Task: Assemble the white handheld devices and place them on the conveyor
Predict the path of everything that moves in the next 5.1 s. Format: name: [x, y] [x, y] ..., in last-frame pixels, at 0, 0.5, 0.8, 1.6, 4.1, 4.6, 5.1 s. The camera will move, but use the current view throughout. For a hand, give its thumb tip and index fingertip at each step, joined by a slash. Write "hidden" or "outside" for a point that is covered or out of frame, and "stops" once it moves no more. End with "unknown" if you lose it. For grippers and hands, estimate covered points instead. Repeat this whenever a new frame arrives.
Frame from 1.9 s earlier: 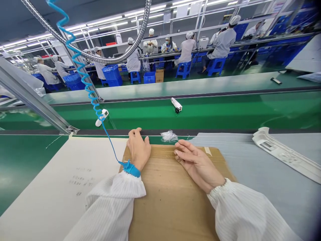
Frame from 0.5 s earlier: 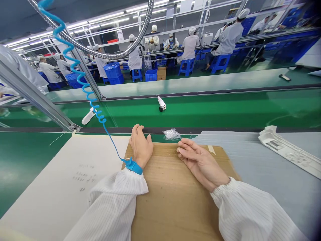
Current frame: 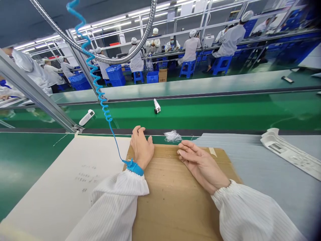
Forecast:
white handheld device body: [157, 106] [154, 106] [154, 108] [172, 154] [151, 138] [154, 140] [179, 142]
white plastic front cover: [291, 154] [291, 154] [291, 154] [291, 154] [242, 145] [175, 146] [174, 146]
left hand: [149, 138]/[146, 130] [155, 113]/[152, 108] [154, 113]/[152, 114] [173, 160]/[177, 143] [168, 142]/[164, 134] [162, 139]/[164, 144] [176, 151]/[175, 141]
right hand: [180, 151]/[182, 143] [182, 150]/[183, 143] [183, 150]/[183, 143] [181, 149]/[179, 147] [221, 137]/[221, 134] [180, 145]/[177, 135] [181, 146]/[178, 136]

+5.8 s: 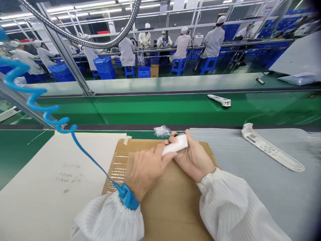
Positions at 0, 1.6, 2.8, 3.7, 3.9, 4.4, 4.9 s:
white handheld device body: [175, 145] hidden [90, 111] stops
white handheld device body: [220, 100] [220, 100] [220, 100] [220, 100] [220, 100] [170, 97] [173, 105]
right hand: [185, 127]/[177, 135] [171, 135]/[170, 134] [169, 142]/[172, 132] [169, 142]/[171, 133] [169, 142]/[171, 133] [174, 141]/[172, 133] [173, 142]/[172, 133]

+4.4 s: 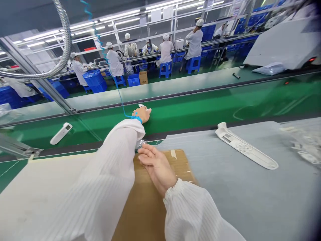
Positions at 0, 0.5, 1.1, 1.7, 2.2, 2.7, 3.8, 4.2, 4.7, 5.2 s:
white handheld device body: [143, 107] [121, 123] [124, 169] [100, 159] [108, 157] [111, 156] [124, 157] [134, 160] [130, 160] [138, 168]
white plastic front cover: [245, 147] [245, 147] [245, 147] [245, 147] hidden hidden [137, 156] [150, 156] [145, 156] [157, 162]
left hand: [149, 110]/[145, 111] [121, 118]/[115, 114] [130, 174]/[133, 163] [112, 153]/[114, 150] [118, 164]/[119, 155] [123, 165]/[123, 155] [130, 164]/[131, 151] [137, 170]/[140, 157] [135, 167]/[131, 162] [146, 177]/[139, 168]
right hand: [140, 157]/[143, 146] [138, 158]/[142, 147] [134, 160]/[135, 163] [157, 138]/[157, 139] unknown

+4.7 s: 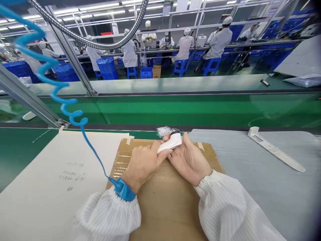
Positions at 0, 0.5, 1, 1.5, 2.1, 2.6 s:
white handheld device body: [170, 142] [183, 149] [158, 148] [159, 138] [129, 106] [120, 108]
white plastic front cover: [170, 144] [183, 151] [158, 149] [159, 138] hidden hidden
left hand: [168, 150]/[159, 146] [184, 159]/[168, 152] [175, 149]/[173, 140] [154, 136]/[154, 139] [129, 113]/[129, 112] [152, 142]/[154, 138]
right hand: [184, 132]/[169, 133] [192, 128]/[186, 139] [169, 142]/[164, 141] [181, 130]/[169, 130] [178, 133]/[176, 130] [172, 143]/[175, 132]

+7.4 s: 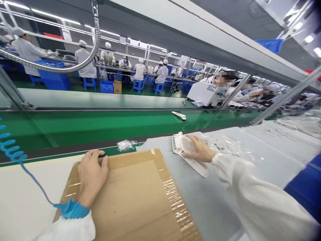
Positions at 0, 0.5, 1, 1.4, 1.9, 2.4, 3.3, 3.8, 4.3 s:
stack of white plastic covers: [188, 150] [183, 155] stops
white handheld device body: [179, 115] [179, 115] [179, 115] [179, 115] [179, 115] [179, 115] [179, 115] [155, 115] [147, 153]
left hand: [105, 155]/[104, 153] [104, 157]/[105, 154] [105, 158]/[106, 155] [104, 158]/[106, 155] [105, 158]/[106, 156] [105, 158]/[105, 155] [105, 158]/[105, 155] [104, 158]/[105, 155] [125, 159]/[127, 154]
right hand: [186, 153]/[185, 135] [124, 162]/[123, 154] [133, 158]/[133, 149] [133, 160]/[133, 149] [133, 160]/[134, 150] [133, 160]/[134, 150] [136, 148]/[135, 141] [146, 123]/[147, 120] [133, 170]/[132, 166]

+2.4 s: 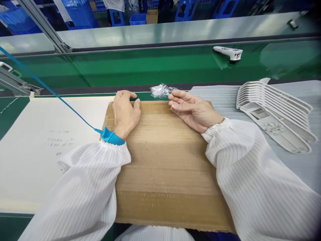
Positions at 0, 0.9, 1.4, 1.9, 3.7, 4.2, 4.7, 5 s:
white handheld device body: [229, 53] [229, 53] [196, 54] [164, 106] [138, 84] [140, 86] [146, 81] [166, 87]
white plastic front cover: hidden hidden hidden hidden [232, 96] [164, 90] [164, 97] [163, 98]
left hand: [137, 102]/[137, 99] [137, 102]/[137, 99] [135, 102]/[136, 98] [163, 101]/[164, 98] [155, 94]/[149, 89] [156, 92]/[151, 102] [142, 85]/[150, 90] [163, 102]/[163, 92]
right hand: [172, 107]/[175, 94] [177, 91]/[176, 83] [193, 64]/[196, 58] [174, 115]/[171, 111] [225, 97]/[223, 97] [175, 85]/[171, 75] [176, 87]/[170, 80] [172, 91]/[171, 84]

